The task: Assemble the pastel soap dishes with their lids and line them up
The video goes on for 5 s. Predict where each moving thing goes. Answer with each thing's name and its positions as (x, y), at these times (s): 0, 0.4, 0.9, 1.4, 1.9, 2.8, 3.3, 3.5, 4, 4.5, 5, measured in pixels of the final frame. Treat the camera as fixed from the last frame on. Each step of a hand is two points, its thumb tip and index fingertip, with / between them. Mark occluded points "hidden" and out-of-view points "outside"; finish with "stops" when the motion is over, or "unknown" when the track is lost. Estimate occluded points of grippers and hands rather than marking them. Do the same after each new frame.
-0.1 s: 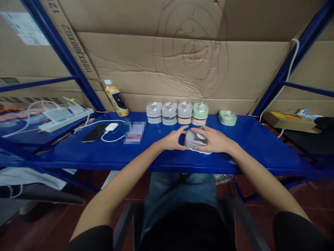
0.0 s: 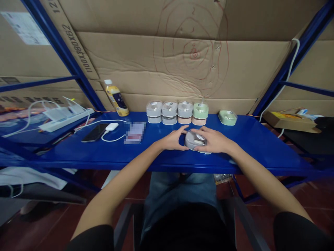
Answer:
grey soap dish: (199, 138) (211, 134) (213, 123) (213, 120) (215, 116) stops
green soap dish: (200, 109) (200, 109) (200, 109) (200, 111) (200, 120) (188, 134) (187, 124) (178, 119) (193, 135) (190, 135) (188, 135)
clear plastic lid: hidden hidden hidden hidden hidden (188, 131) (211, 121) (211, 122) (207, 116) (190, 133) (188, 133)
left hand: (188, 150)/(191, 126) (188, 145)/(190, 126) (188, 145)/(190, 127) (188, 145)/(189, 127) (187, 138)/(184, 119) (189, 146)/(186, 122) (185, 133)/(184, 129) (178, 124)/(175, 122) (189, 145)/(190, 137) (190, 146)/(184, 119) (190, 147)/(184, 120)

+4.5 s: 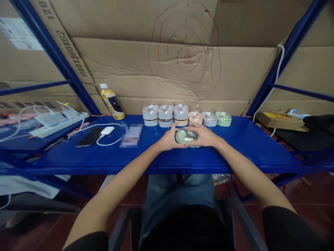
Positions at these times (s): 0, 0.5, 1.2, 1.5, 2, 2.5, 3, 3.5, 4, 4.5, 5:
green soap dish: (186, 137) (185, 136) (197, 121) (223, 107) (227, 111) stops
peach soap dish: (195, 118) (195, 118) (195, 118) (195, 118) (195, 118) (200, 133) (188, 139) (182, 124) (189, 137) stops
clear plastic lid: hidden hidden hidden hidden hidden hidden (196, 121) (203, 122) (204, 120) (189, 134) (187, 136)
left hand: (187, 148)/(180, 121) (186, 149)/(181, 122) (181, 133)/(175, 118) (180, 131)/(176, 121) (179, 132)/(176, 122) (180, 135)/(178, 123) (184, 149)/(187, 128) (177, 131)/(179, 131) (183, 150)/(187, 141) (186, 152)/(185, 124) (185, 151)/(183, 123)
right hand: (185, 147)/(182, 128) (181, 145)/(179, 128) (199, 129)/(196, 113) (219, 110)/(230, 102) (203, 114)/(208, 105) (189, 126)/(200, 119) (189, 130)/(189, 115) (195, 123)/(197, 114) (196, 121)/(199, 111) (190, 145)/(182, 127) (185, 150)/(177, 131)

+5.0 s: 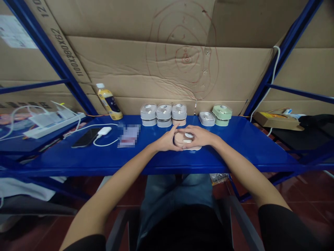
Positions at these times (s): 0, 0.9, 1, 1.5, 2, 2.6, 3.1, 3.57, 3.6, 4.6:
peach soap dish: (185, 139) (208, 105) (207, 108) (204, 112) (208, 111) stops
grey soap dish: (179, 111) (179, 111) (179, 111) (179, 111) (181, 111) (185, 139) (184, 138) (178, 125) (177, 125) (183, 137)
clear plastic lid: hidden hidden hidden hidden hidden (186, 136) (195, 123) (204, 118) (204, 118) (184, 134)
left hand: (183, 151)/(182, 123) (177, 133)/(175, 122) (177, 134)/(176, 123) (181, 131)/(181, 120) (186, 120)/(189, 108) (181, 151)/(190, 137) (179, 148)/(182, 130) (172, 133)/(174, 129) (172, 133)/(173, 128) (180, 148)/(176, 121)
right hand: (183, 149)/(176, 131) (206, 111)/(213, 101) (205, 111)/(213, 104) (203, 113)/(211, 108) (207, 107)/(212, 104) (185, 148)/(179, 130) (189, 129)/(192, 121) (198, 116)/(202, 118) (198, 115)/(203, 119) (182, 143)/(181, 127)

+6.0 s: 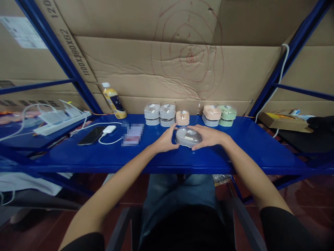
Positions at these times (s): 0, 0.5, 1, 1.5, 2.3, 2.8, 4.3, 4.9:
grey soap dish: (188, 137) (197, 128) (194, 118) stops
peach soap dish: (183, 118) (182, 117) (181, 128) (186, 137) (175, 123) (190, 136) (183, 129) (184, 120)
clear plastic lid: hidden hidden hidden (187, 135) (206, 122) (205, 121) (182, 127) hidden
left hand: (179, 145)/(178, 124) (184, 129)/(188, 118) (190, 135)/(181, 124) (183, 149)/(186, 126) (175, 128)/(173, 125) (184, 146)/(187, 138) (184, 140)/(177, 124) (188, 126)/(182, 117)
right hand: (191, 150)/(185, 129) (198, 136)/(196, 126) (196, 123)/(196, 117) (185, 147)/(180, 126) (200, 124)/(201, 117) (199, 124)/(201, 116) (202, 115)/(201, 119) (199, 118)/(201, 125)

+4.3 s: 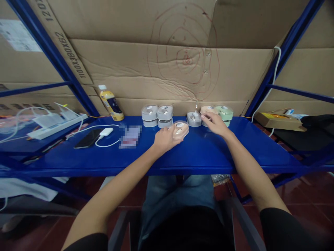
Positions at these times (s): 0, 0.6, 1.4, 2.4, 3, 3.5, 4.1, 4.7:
peach soap dish: (180, 130) (182, 121) stops
grey soap dish: (165, 112) (165, 112) (165, 112) (175, 114) (183, 139) (183, 136) (184, 139) (184, 139)
clear plastic lid: hidden hidden hidden hidden (183, 137) (201, 117) (200, 118) (184, 136)
left hand: (182, 141)/(175, 125) (186, 127)/(180, 118) (176, 116)/(174, 106) (178, 121)/(178, 109) (183, 154)/(182, 126) (180, 143)/(182, 138) (181, 148)/(182, 141) (184, 153)/(178, 126)
right hand: (200, 116)/(198, 120) (197, 119)/(199, 126) (195, 120)/(199, 128) (195, 123)/(196, 119) (180, 147)/(179, 130) (197, 120)/(199, 115) (195, 122)/(198, 119) (182, 146)/(181, 130)

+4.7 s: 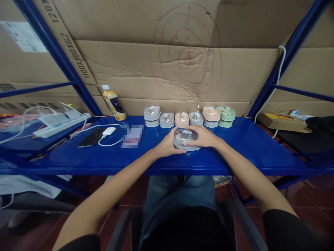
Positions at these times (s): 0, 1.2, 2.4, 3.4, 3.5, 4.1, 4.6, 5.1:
grey soap dish: (186, 139) (183, 141) (196, 112) stops
grey soap dish: (167, 120) (167, 120) (167, 120) (167, 127) (166, 132) (187, 140) (185, 131) (187, 139)
clear plastic lid: hidden hidden hidden hidden hidden (188, 137) (205, 119) (206, 123)
left hand: (186, 153)/(180, 126) (183, 152)/(183, 131) (201, 117)/(190, 108) (175, 135)/(168, 127) (175, 138)/(165, 129) (186, 153)/(185, 128) (180, 139)/(182, 134) (185, 148)/(184, 140)
right hand: (184, 146)/(182, 130) (182, 151)/(182, 133) (226, 101)/(219, 109) (217, 105)/(213, 114) (214, 106)/(212, 115) (188, 148)/(182, 130) (199, 123)/(200, 116) (199, 121)/(199, 118)

